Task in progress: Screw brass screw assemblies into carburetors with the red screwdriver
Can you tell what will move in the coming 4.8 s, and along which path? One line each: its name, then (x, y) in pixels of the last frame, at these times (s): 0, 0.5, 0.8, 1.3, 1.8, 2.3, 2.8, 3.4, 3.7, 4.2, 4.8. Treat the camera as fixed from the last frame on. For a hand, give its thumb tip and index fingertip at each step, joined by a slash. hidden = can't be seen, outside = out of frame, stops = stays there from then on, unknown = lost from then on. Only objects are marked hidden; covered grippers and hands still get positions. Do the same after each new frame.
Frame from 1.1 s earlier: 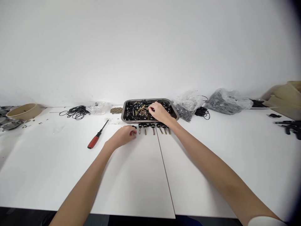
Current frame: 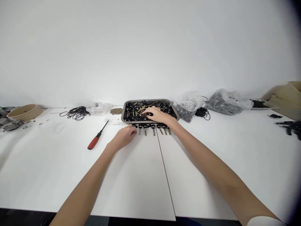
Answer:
right hand: (148, 116)/(142, 115) (149, 116)/(146, 116) (149, 116)/(146, 117) (149, 114)/(147, 115) (143, 108)/(144, 107) (142, 110)/(143, 108) (142, 111)/(143, 110) (156, 106)/(156, 105) (156, 105)/(156, 104) (159, 111)/(156, 110) (158, 113)/(156, 113)

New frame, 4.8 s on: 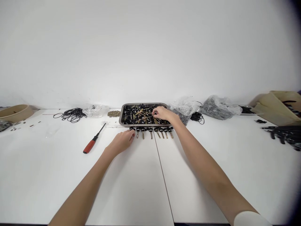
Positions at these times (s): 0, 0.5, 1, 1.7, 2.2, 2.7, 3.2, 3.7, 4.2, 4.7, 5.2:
brass screw assembly with black knob: hidden hidden hidden hidden hidden hidden hidden (141, 113) (143, 106) (145, 106) (129, 114)
left hand: (131, 137)/(133, 138) (132, 137)/(133, 138) (131, 137)/(133, 138) (131, 137)/(133, 139) (131, 137)/(133, 138) (131, 137)/(133, 138) (132, 137)/(133, 138) (131, 137)/(133, 138) (132, 137)/(133, 138) (131, 137)/(133, 139) (125, 121)/(123, 113)
right hand: (155, 117)/(153, 117) (154, 117)/(154, 117) (149, 107)/(149, 107) (144, 112)/(143, 112) (143, 113)/(142, 113) (143, 117)/(140, 115) (143, 116)/(138, 114) (143, 117)/(139, 117) (143, 109)/(143, 106) (145, 105)/(145, 103) (131, 114)/(129, 111)

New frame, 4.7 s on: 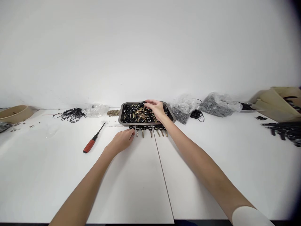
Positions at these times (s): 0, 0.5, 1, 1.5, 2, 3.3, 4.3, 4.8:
brass screw assembly with black knob: (144, 104) (128, 113) (123, 121) (127, 132) (125, 133) (126, 130) stops
left hand: (131, 136)/(133, 137) (124, 120)/(122, 112) (125, 122)/(125, 119) (127, 131)/(127, 131) (125, 131)/(125, 130) (126, 134)/(124, 136) stops
right hand: (145, 104)/(144, 102) (130, 113)/(128, 110) (126, 121)/(123, 120) (140, 110)/(138, 112) (145, 109)/(143, 108) (168, 87)/(165, 86) (153, 100)/(150, 101) (155, 118)/(152, 118)

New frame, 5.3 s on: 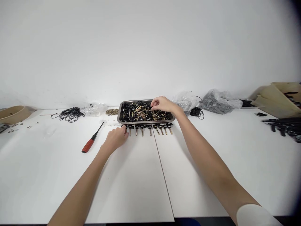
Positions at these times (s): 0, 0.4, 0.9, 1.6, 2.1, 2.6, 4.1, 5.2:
brass screw assembly with black knob: hidden hidden hidden hidden hidden hidden (150, 111) (135, 116)
left hand: (126, 133)/(124, 134) (126, 132)/(124, 134) (126, 133)/(124, 134) (126, 132)/(124, 134) (127, 133)/(124, 134) (126, 133)/(124, 134) (127, 133)/(124, 134) (127, 122)/(126, 118)
right hand: (153, 109)/(151, 107) (150, 107)/(149, 107) (148, 113)/(146, 110) (152, 117)/(149, 116) (154, 108)/(152, 108) (155, 109)/(153, 109) (152, 115)/(149, 114) (139, 114)/(138, 113)

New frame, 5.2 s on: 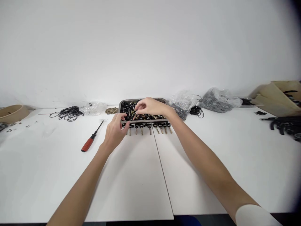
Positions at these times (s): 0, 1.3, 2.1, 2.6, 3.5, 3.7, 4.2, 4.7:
brass screw assembly with black knob: (135, 115) (117, 131) (117, 128) (118, 124) (117, 129) stops
left hand: (127, 121)/(126, 117) (121, 129)/(118, 129) (120, 127)/(119, 126) (121, 121)/(121, 124) (153, 145)/(155, 138) (153, 145)/(155, 137) (147, 141)/(151, 135) (135, 131)/(140, 126)

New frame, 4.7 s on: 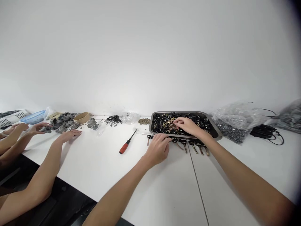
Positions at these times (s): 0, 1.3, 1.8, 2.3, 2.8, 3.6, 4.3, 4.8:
grey carburetor: (95, 126) (95, 126) (95, 126) (103, 124) (112, 121) (112, 120) stops
left hand: (167, 144)/(173, 140) (92, 129)/(92, 129) (102, 131)/(97, 129) (109, 124)/(105, 123) (116, 120)/(112, 119) (117, 121)/(111, 119) unknown

